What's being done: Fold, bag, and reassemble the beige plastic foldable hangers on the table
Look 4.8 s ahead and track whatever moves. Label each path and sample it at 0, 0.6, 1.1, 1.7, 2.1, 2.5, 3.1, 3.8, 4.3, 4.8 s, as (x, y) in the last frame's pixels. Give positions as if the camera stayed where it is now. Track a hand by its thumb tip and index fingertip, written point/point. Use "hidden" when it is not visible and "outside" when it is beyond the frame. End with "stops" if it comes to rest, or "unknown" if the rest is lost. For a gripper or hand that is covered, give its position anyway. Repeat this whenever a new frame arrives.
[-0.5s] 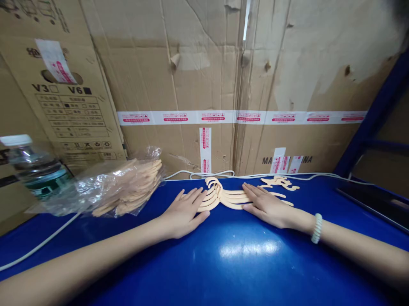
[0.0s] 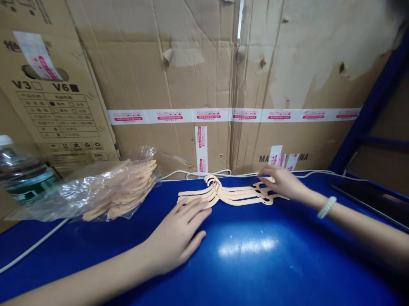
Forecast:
small curved beige hanger piece: hidden (285, 185) (220, 216) (178, 203) (167, 211) (159, 211) (166, 218) (163, 217) stops
beige plastic hanger body: (219, 196) (219, 196) (219, 196) (219, 196) (216, 198) (229, 210) (237, 206) (235, 214) stops
left hand: (202, 229)/(213, 212) (199, 240)/(211, 238) (216, 246)/(218, 228) (194, 202)/(188, 213) (187, 214)/(178, 221) (182, 217)/(177, 219) (185, 227)/(178, 231) (184, 224)/(178, 229) (184, 226)/(174, 233) (183, 225)/(176, 228)
right hand: (261, 179)/(257, 179) (292, 186)/(293, 187) (227, 221)/(232, 222) (240, 204)/(238, 205) (235, 200)/(235, 202) (244, 208)/(240, 207) (251, 210)/(245, 209) (253, 215)/(245, 215) (254, 214)/(246, 211) (255, 214)/(247, 212)

